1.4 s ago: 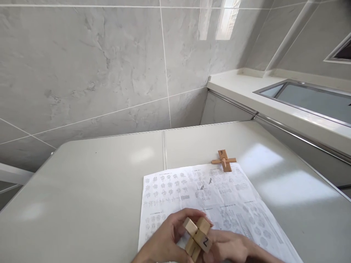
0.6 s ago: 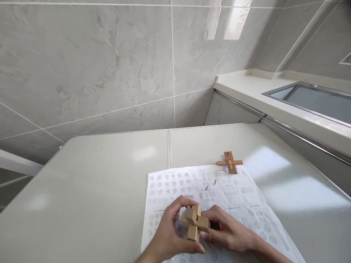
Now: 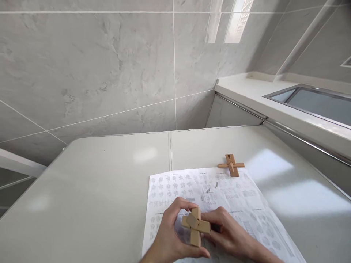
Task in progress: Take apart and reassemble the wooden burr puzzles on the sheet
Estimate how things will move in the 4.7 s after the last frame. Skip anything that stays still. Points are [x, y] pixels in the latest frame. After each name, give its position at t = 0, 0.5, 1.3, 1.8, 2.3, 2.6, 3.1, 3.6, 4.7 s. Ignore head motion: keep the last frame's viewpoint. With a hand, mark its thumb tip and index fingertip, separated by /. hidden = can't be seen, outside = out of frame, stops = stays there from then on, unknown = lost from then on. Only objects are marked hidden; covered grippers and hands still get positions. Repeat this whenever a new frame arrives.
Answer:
pale wooden burr puzzle bars: [195, 226] [194, 221] [187, 209] [184, 205] [183, 201] [184, 201] [188, 203] [193, 214] [187, 202]
pale notched wooden bar: [203, 226] [201, 217] [198, 210] [196, 213] [195, 221] [195, 210] hidden hidden [197, 196]
left hand: outside/[197, 212] [211, 247]/[189, 208] [202, 224]/[186, 200] [196, 217]/[185, 198] [189, 213]/[182, 192] [191, 215]/[183, 190] [198, 217]/[186, 193] [210, 242]/[195, 199] [194, 211]/[183, 193]
right hand: [198, 231]/[210, 240] [199, 219]/[192, 216] [196, 222]/[191, 206] [198, 217]/[196, 213] [199, 227]/[196, 223] [198, 212]/[196, 210] [200, 207]/[204, 204] [201, 216]/[196, 217] [202, 199]/[205, 202]

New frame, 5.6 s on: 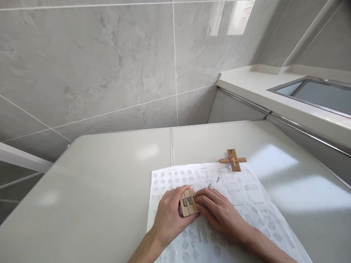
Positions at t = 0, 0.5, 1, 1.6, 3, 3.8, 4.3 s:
pale wooden burr puzzle bars: [188, 203] [160, 182] [156, 180] stops
pale notched wooden bar: [194, 200] [166, 176] [161, 175] stops
brown notched wooden slat: [233, 160] [233, 160] [233, 160] [233, 160] [207, 179] [199, 201] [197, 209]
brown slotted wooden slat marked 2: [234, 160] [234, 160] [234, 160] [234, 160] [207, 180] [199, 203] [198, 210]
brown notched wooden slat marked 1: [233, 161] [233, 161] [233, 161] [233, 161] [207, 179] [198, 201] [195, 209]
left hand: [198, 213]/[193, 189] [170, 182]/[159, 171] [165, 180]/[150, 167] [185, 200]/[180, 204] [190, 208]/[186, 224] [204, 230]/[188, 182] [206, 238]/[196, 189]
right hand: [201, 203]/[196, 207] [201, 204]/[194, 201] [202, 204]/[195, 204] [202, 200]/[197, 204] [211, 190]/[210, 203] [211, 194]/[218, 215] [203, 200]/[213, 215]

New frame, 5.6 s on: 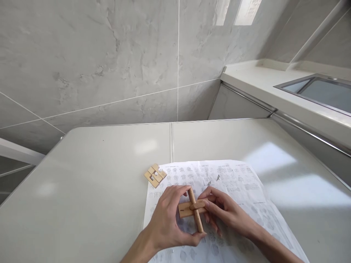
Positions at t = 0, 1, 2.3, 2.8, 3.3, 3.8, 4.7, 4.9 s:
brown notched wooden slat: [195, 208] [202, 223] [196, 208] [195, 202] [201, 206] [203, 181] [197, 191] [197, 190]
brown slotted wooden slat marked 2: [196, 210] [200, 226] [195, 214] [194, 214] [196, 221] [181, 192] [184, 192] [186, 195]
brown notched wooden slat marked 1: [192, 209] [191, 224] [190, 208] [189, 202] [193, 204] [177, 195] [178, 193] [180, 196]
left hand: [201, 237]/[194, 190] [211, 254]/[200, 198] [210, 246]/[197, 190] [209, 238]/[193, 193] [213, 252]/[198, 200] [173, 192]/[187, 183] [171, 192]/[193, 185] [176, 198]/[193, 187]
right hand: [203, 200]/[201, 206] [205, 211]/[205, 216] [205, 206]/[201, 208] [205, 201]/[200, 202] [199, 222]/[193, 221] [209, 192]/[205, 194] [200, 198]/[197, 191] [200, 198]/[195, 187]

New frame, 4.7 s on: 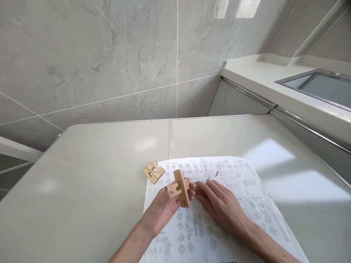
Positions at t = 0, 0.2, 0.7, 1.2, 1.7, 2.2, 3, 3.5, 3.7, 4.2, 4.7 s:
brown slotted wooden slat marked 2: [182, 188] [184, 191] [193, 199] [198, 194] [200, 193] [198, 195] [191, 207] [199, 212] [201, 212] [199, 213] [178, 196]
brown notched wooden slat marked 1: [175, 189] [177, 192] [188, 205] [194, 211] [200, 219] [215, 217] [212, 214] [210, 200] [209, 199] [210, 199] [223, 189]
left hand: [169, 188]/[191, 181] [174, 194]/[191, 183] [193, 219]/[199, 186] [202, 239]/[192, 182] [209, 255]/[194, 184] [199, 202]/[207, 198] [189, 197]/[202, 205] [195, 200]/[206, 203] [197, 202]/[206, 204] [196, 202]/[205, 202] [178, 184]/[184, 195]
right hand: [199, 194]/[195, 188] [199, 194]/[194, 184] [205, 203]/[198, 190] [200, 204]/[193, 195] [201, 200]/[195, 197] [200, 211]/[196, 208] [201, 220]/[197, 207] [207, 200]/[196, 198] [208, 198]/[199, 199] [208, 196]/[198, 197] [218, 175]/[219, 193]

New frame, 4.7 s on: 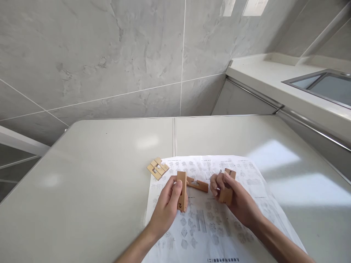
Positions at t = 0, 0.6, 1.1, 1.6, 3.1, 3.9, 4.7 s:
brown notched wooden slat: [196, 184] [196, 184] [196, 184] [196, 184] [202, 201] [164, 198] [158, 197]
brown slotted wooden slat marked 2: [182, 191] [194, 192] [201, 203] [199, 200] [198, 215] [163, 209] [158, 210]
brown notched wooden slat marked 1: [227, 186] [211, 171] [206, 172] [204, 176] [203, 191] [164, 187] [158, 186]
left hand: [182, 179]/[187, 190] [193, 194]/[198, 194] [198, 201]/[202, 202] [196, 198]/[198, 197] [212, 235]/[204, 183] [170, 209]/[164, 182] [136, 175]/[130, 180]
right hand: [222, 172]/[223, 190] [215, 176]/[205, 168] [214, 177]/[205, 170] [211, 179]/[205, 171] [208, 186]/[197, 179] [209, 185]/[201, 180] [208, 186]/[201, 184]

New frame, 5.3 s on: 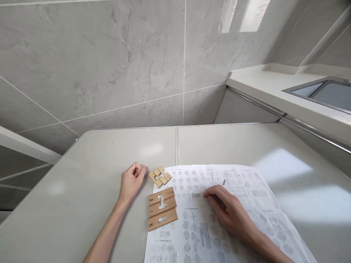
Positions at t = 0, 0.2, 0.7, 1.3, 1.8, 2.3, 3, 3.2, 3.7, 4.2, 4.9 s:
pale wooden burr puzzle bars: [159, 178] [159, 178] [159, 178] [159, 178] [159, 178] [160, 178] [159, 177] [159, 177] [158, 177] [201, 211] [185, 199]
pale notched wooden bar: [165, 173] [165, 173] [165, 173] [165, 173] [165, 173] [165, 174] [164, 173] [165, 173] [164, 173] [209, 207] [206, 201]
left hand: [145, 166]/[136, 176] [145, 168]/[136, 177] [147, 168]/[138, 177] [148, 168]/[140, 177] [165, 178]/[160, 170] [168, 181]/[162, 167] [166, 179]/[162, 166] [166, 180]/[162, 166] [164, 179]/[160, 166] [210, 224]/[212, 197] [198, 214]/[187, 185]
right hand: [210, 196]/[205, 200] [210, 194]/[204, 200] [209, 195]/[204, 200] [210, 194]/[204, 200] [210, 194]/[204, 200] [209, 195]/[204, 200] [210, 195]/[204, 200] [210, 194]/[204, 200] [210, 194]/[204, 200] [215, 186]/[210, 190] [209, 207]/[207, 207]

